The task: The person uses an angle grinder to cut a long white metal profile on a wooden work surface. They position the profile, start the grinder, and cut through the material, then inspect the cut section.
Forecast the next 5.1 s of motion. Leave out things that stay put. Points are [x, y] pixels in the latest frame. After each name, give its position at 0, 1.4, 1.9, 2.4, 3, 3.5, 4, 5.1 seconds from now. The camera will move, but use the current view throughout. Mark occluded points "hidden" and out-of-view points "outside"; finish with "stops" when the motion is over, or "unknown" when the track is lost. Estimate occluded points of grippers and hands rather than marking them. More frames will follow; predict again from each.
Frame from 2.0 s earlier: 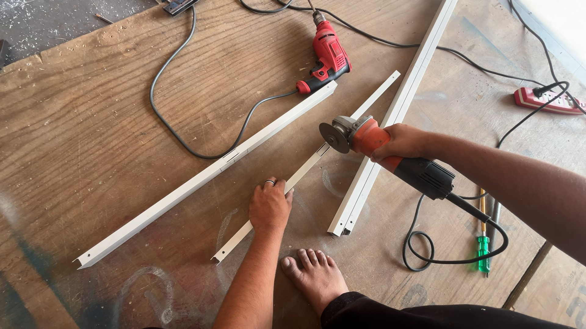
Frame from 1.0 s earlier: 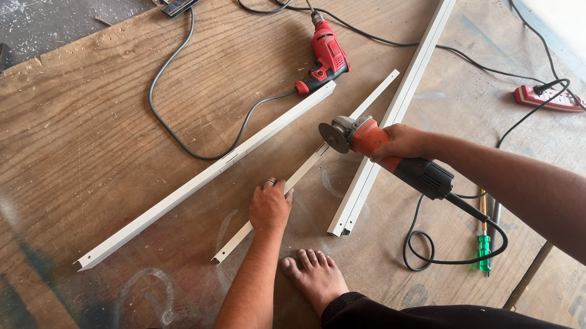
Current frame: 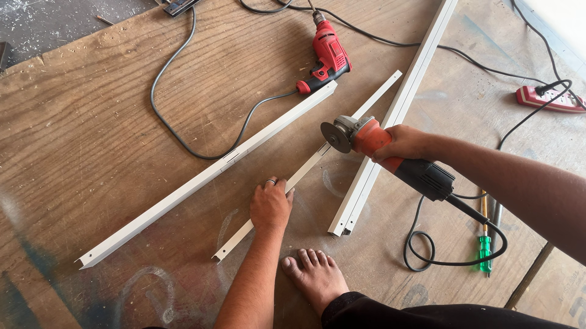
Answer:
orange and black angle grinder: [390, 153] [388, 154] [388, 154] [387, 154] [387, 154] [396, 155] [392, 166] [385, 162]

